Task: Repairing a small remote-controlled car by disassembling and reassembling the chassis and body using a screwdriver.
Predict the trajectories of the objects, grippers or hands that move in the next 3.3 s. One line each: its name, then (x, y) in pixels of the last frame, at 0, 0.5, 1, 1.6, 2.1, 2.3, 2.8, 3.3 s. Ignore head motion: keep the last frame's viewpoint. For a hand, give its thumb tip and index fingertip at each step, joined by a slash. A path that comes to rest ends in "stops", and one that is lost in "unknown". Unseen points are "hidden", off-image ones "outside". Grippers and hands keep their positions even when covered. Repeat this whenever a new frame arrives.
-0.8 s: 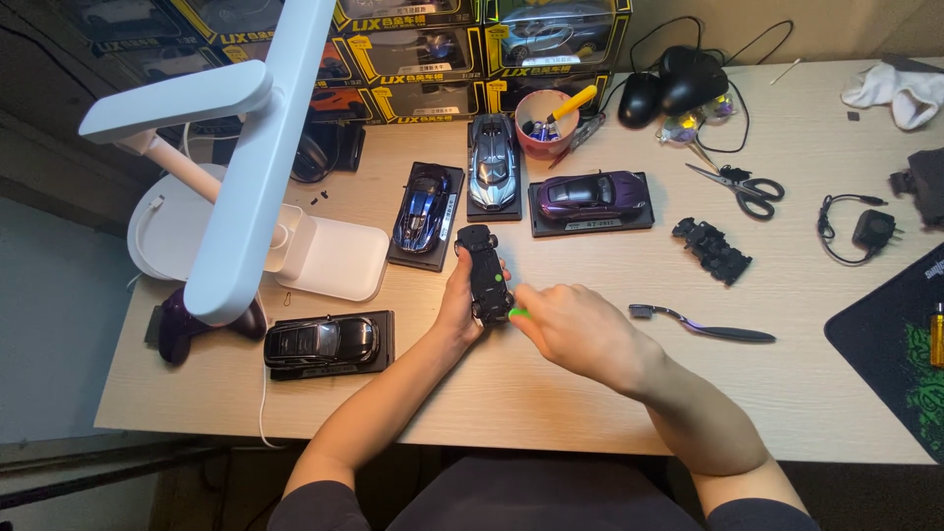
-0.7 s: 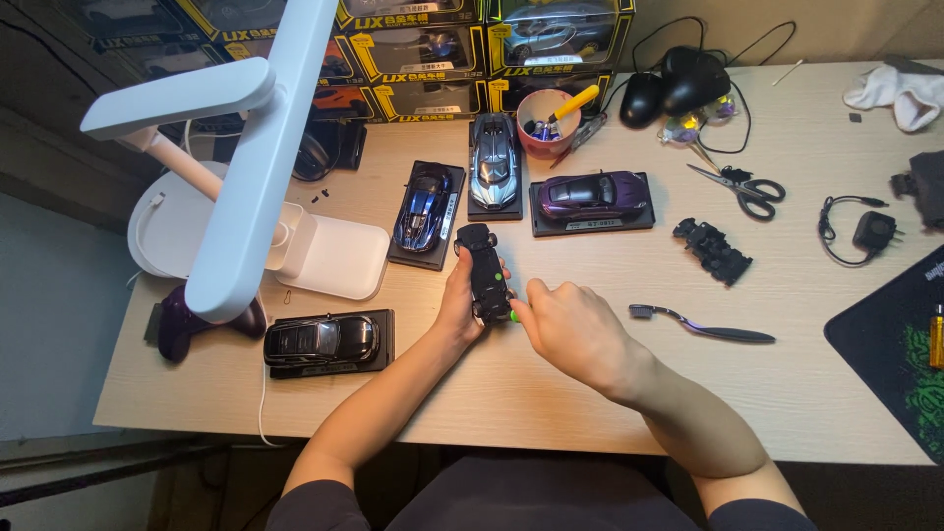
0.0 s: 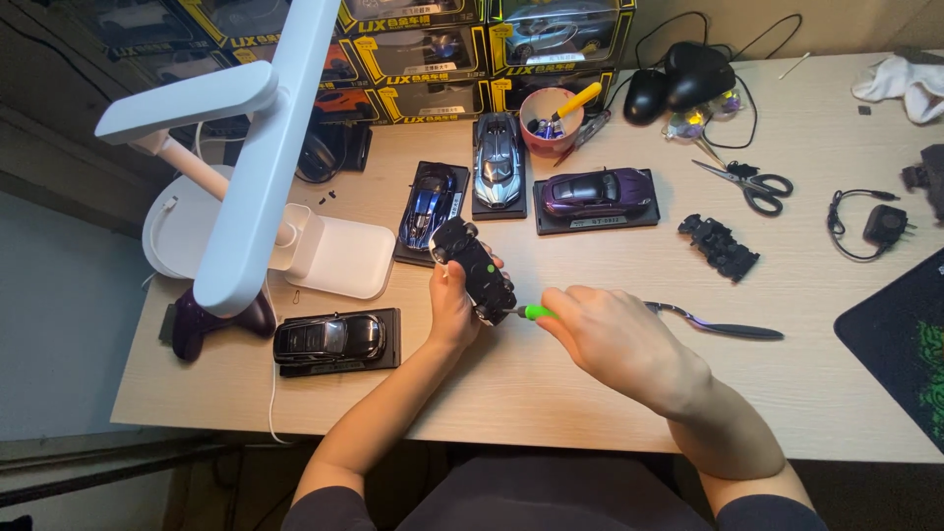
white toy car with black underside: (474, 270) (461, 278) (517, 310) (513, 316) (516, 304) (523, 294) (452, 300) (495, 300)
green-handled screwdriver: (537, 313) (551, 296) (724, 257) (711, 264) (703, 276) (692, 278) (706, 283) (769, 280)
left hand: (455, 260)/(482, 249) (435, 278)/(451, 244) (541, 342)/(527, 273) (547, 362)/(530, 272) (505, 327)/(503, 279) (519, 320)/(508, 273) (439, 326)/(438, 278) (467, 307)/(437, 244)
right hand: (545, 321)/(556, 316) (562, 307)/(552, 308) (759, 258)/(756, 245) (741, 269)/(744, 252) (735, 280)/(737, 263) (721, 283)/(721, 264) (735, 287)/(737, 267) (803, 280)/(803, 265)

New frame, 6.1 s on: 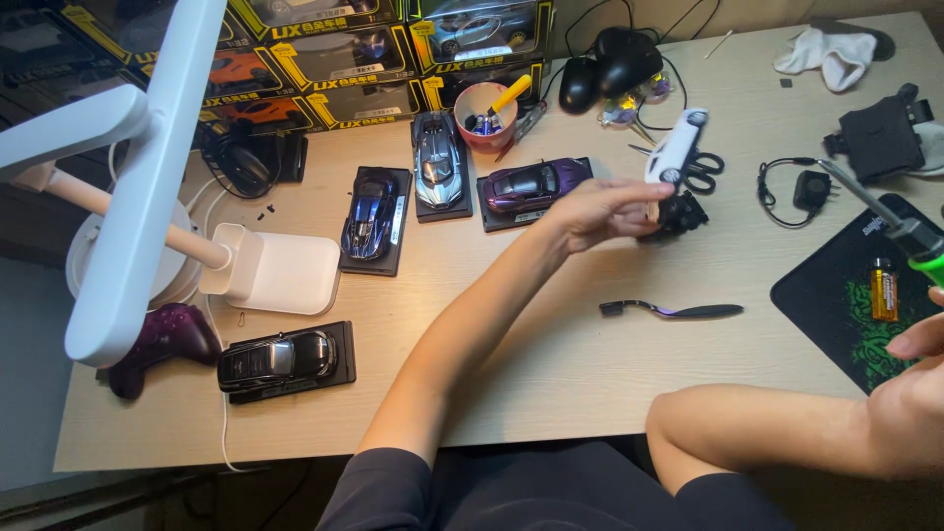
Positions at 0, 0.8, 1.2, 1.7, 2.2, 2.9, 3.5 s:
white toy car with black underside: (674, 150) (721, 107) (722, 118) stops
green-handled screwdriver: (915, 239) (913, 274) (900, 268) (789, 188) (599, 152) (520, 215) (528, 250)
purple model car on black display base: (533, 190) (533, 190) (533, 190) (541, 195) (463, 241) stops
left hand: (668, 193)/(658, 192) (717, 129)/(708, 113) (728, 179)/(712, 112) (548, 217)/(539, 163) (471, 227)/(483, 216) (436, 235)/(471, 230) (428, 236)/(466, 230)
right hand: outside/(934, 297) outside outside (834, 195)/(842, 183) (611, 158)/(608, 142) (503, 204)/(503, 203) (442, 267)/(451, 256)

